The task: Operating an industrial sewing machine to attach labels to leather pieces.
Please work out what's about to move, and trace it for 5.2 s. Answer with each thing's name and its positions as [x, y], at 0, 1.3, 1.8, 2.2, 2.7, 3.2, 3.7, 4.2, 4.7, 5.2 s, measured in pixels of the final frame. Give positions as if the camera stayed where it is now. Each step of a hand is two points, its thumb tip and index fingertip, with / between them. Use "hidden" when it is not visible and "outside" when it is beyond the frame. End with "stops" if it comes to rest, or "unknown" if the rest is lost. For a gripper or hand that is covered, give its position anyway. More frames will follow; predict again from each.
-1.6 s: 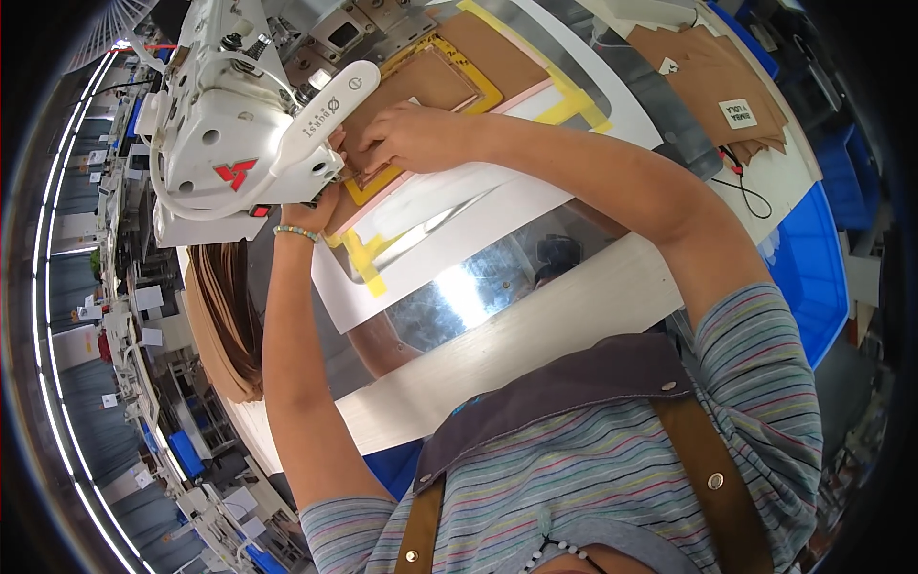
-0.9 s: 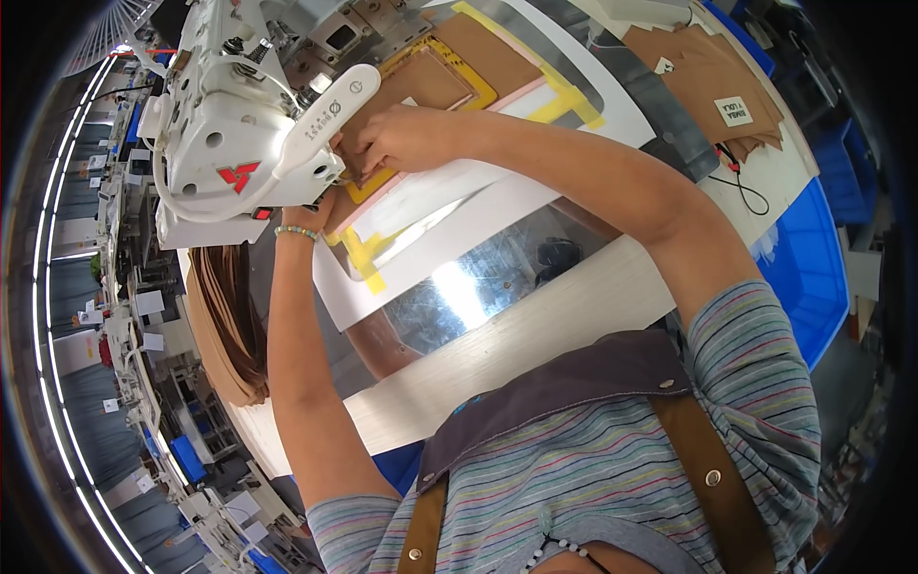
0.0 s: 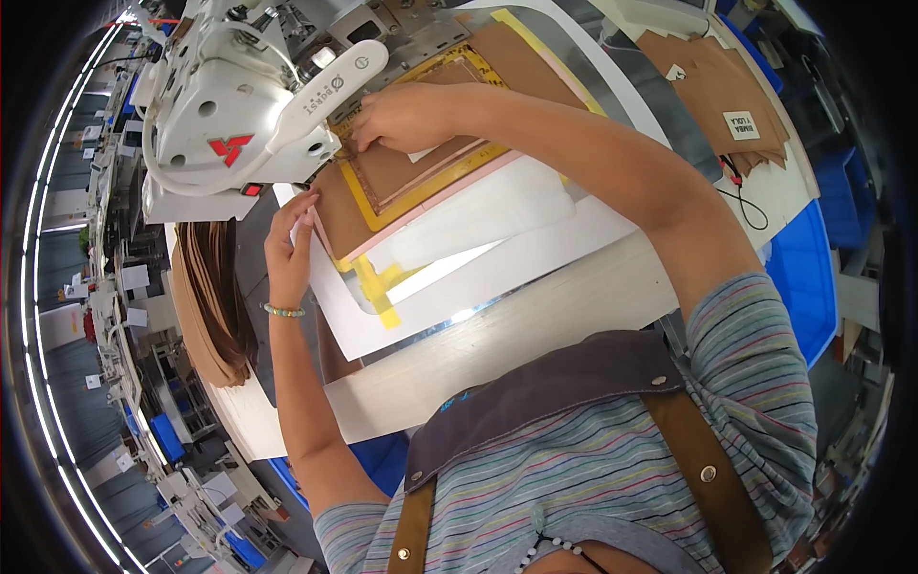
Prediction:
brown leather panel with labelled pocket: [435, 143] [432, 154] [415, 167] [392, 178] [368, 196] [335, 221] [330, 224] [328, 223] [329, 219] [324, 212]
left hand: [309, 214]/[311, 198] [397, 211]/[391, 171] [410, 200]/[406, 162] [409, 201]/[406, 164] [401, 203]/[395, 165] [379, 212]/[369, 177] [375, 254]/[371, 213] [378, 260]/[380, 219] [382, 260]/[386, 220] [377, 247]/[380, 205]
right hand: [384, 142]/[367, 150] [501, 116]/[475, 99] [481, 123]/[462, 109] [452, 137]/[442, 128] [417, 158]/[410, 148] [426, 160]/[410, 146] [420, 225]/[393, 222] [423, 230]/[403, 228] [427, 231]/[396, 228] [417, 232]/[393, 216]

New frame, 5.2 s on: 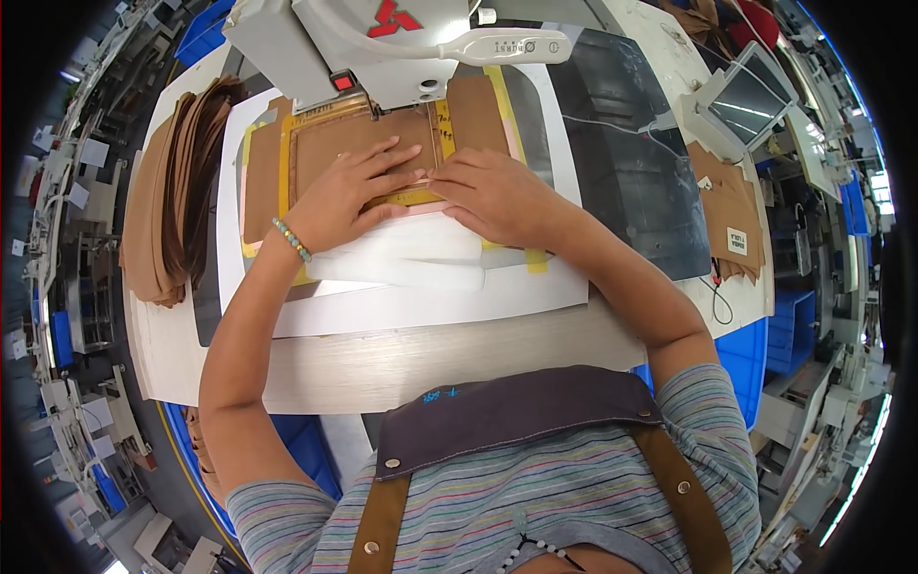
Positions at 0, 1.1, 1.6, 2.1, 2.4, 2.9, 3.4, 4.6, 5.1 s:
brown leather panel with labelled pocket: [364, 152] [372, 118] [362, 114] [402, 109] [454, 101] [425, 99] [137, 326] [229, 472] [215, 470]
white foam strip: hidden hidden [379, 226] [411, 203] [439, 181] [451, 174] [480, 174] [490, 149] [456, 98]
left hand: [398, 212]/[420, 174] [362, 146]/[369, 118] [251, 160]/[239, 140] [299, 142]/[293, 119] [349, 127]/[331, 130] [306, 105]/[308, 100] [97, 397]/[76, 392] [219, 449]/[199, 454] [337, 219]/[334, 179]
right hand: [450, 215]/[433, 190] [484, 158]/[469, 142] outside [466, 193]/[458, 171] [465, 199]/[467, 177] [484, 194]/[480, 168] [500, 167]/[504, 161] [521, 129]/[516, 123] [479, 111]/[493, 110]

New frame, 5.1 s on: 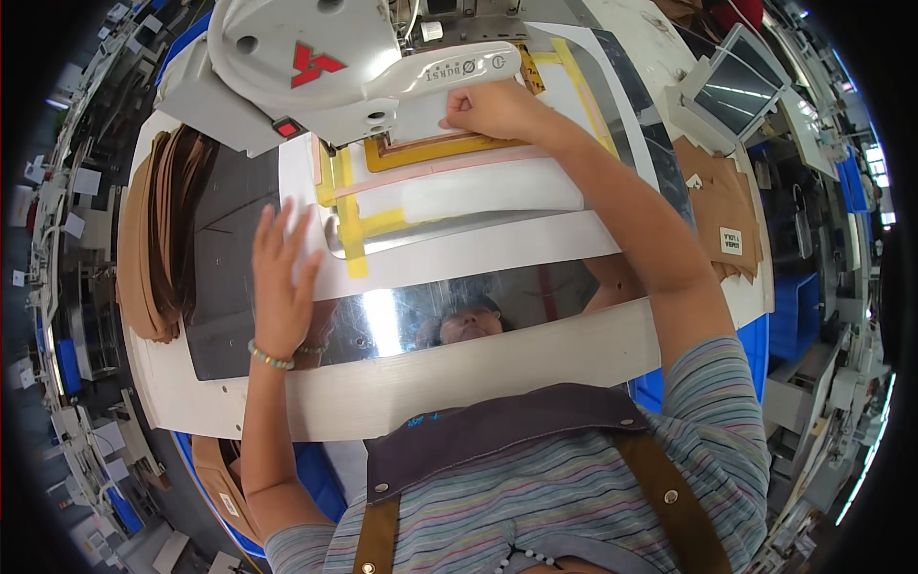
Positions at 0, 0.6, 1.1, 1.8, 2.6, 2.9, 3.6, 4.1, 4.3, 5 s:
white foam strip: [423, 115] [418, 119] [452, 111] [451, 109] [458, 111] [454, 110] [461, 108] [461, 108] [461, 108] hidden
plain brown leather panel: hidden hidden hidden hidden [135, 238] [133, 237] [243, 224] [267, 203] [332, 167] [466, 113]
left hand: [311, 253]/[304, 213] [403, 208]/[379, 163] [402, 207]/[376, 161] [402, 207]/[376, 164] [138, 226]/[136, 220] [133, 225]/[132, 227] [255, 295]/[252, 280] [219, 311]/[219, 293] [245, 254]/[253, 228] [335, 198]/[349, 176]
right hand: [448, 126]/[464, 123] [438, 127]/[444, 120] [519, 112]/[522, 109] [499, 67]/[503, 76] [513, 99]/[496, 95] [507, 102]/[493, 99] [372, 219]/[342, 206] [393, 203]/[383, 196] [481, 176]/[473, 169] [604, 136]/[601, 132]

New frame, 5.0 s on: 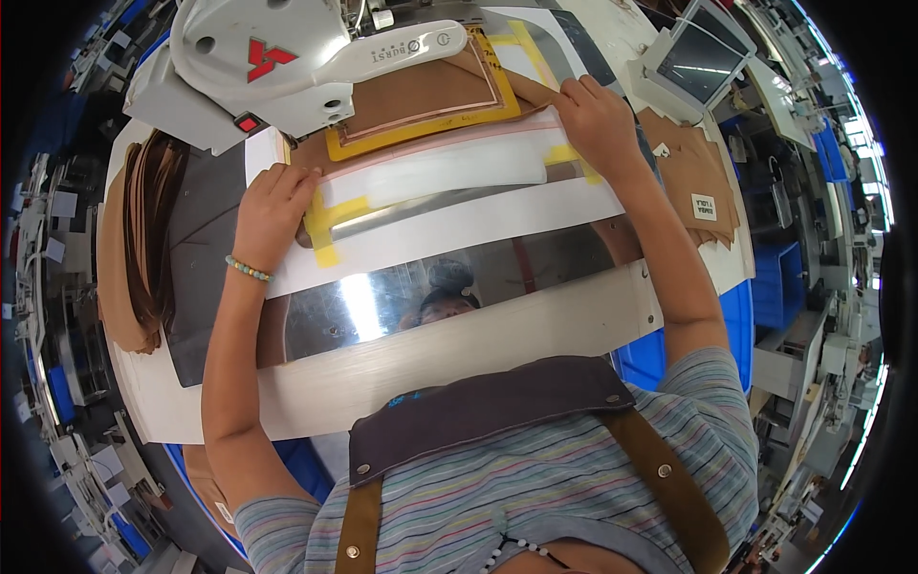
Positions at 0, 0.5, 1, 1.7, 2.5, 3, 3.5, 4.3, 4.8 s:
left hand: [302, 194]/[313, 171] [304, 195]/[314, 169] [301, 192]/[314, 169] [301, 189]/[312, 167] [308, 207]/[301, 168] [312, 206]/[309, 164] [310, 208]/[307, 172] [311, 208]/[300, 165] [319, 212]/[307, 172]
right hand: [564, 112]/[560, 109] [541, 119]/[531, 94] [534, 110]/[518, 84] [527, 85]/[509, 61] [559, 135]/[549, 109] [569, 136]/[561, 106] [562, 125]/[556, 116] [577, 137]/[553, 116] [582, 141]/[558, 119]

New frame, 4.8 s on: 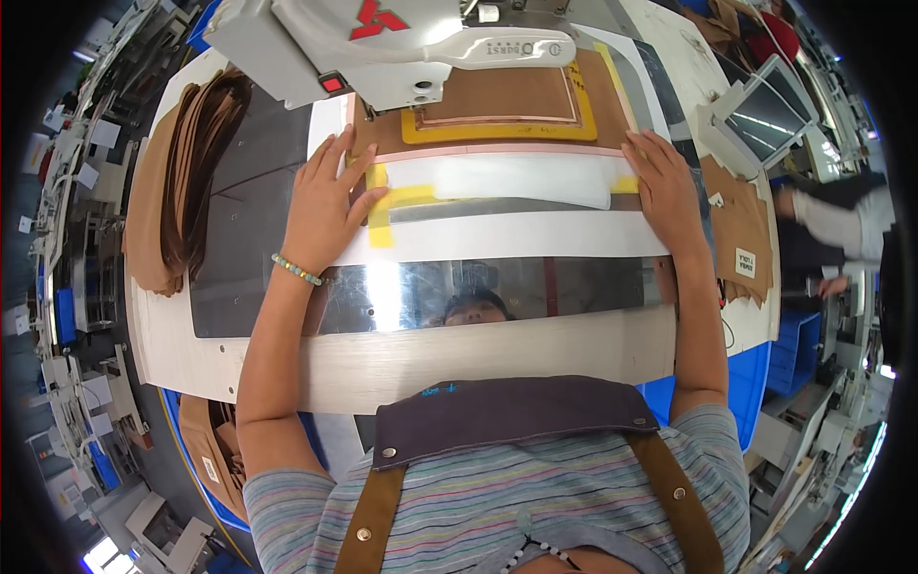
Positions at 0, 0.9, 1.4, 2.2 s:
small brown leather piece with white label: [742, 244] [742, 244] [740, 246] [754, 194]
left hand: [378, 190]/[374, 147] [358, 183]/[359, 149] [336, 174]/[334, 139] [309, 177]/[314, 143]
right hand: [647, 175]/[629, 149] [655, 171]/[645, 146] [738, 255]/[742, 251] [761, 191]/[761, 193]

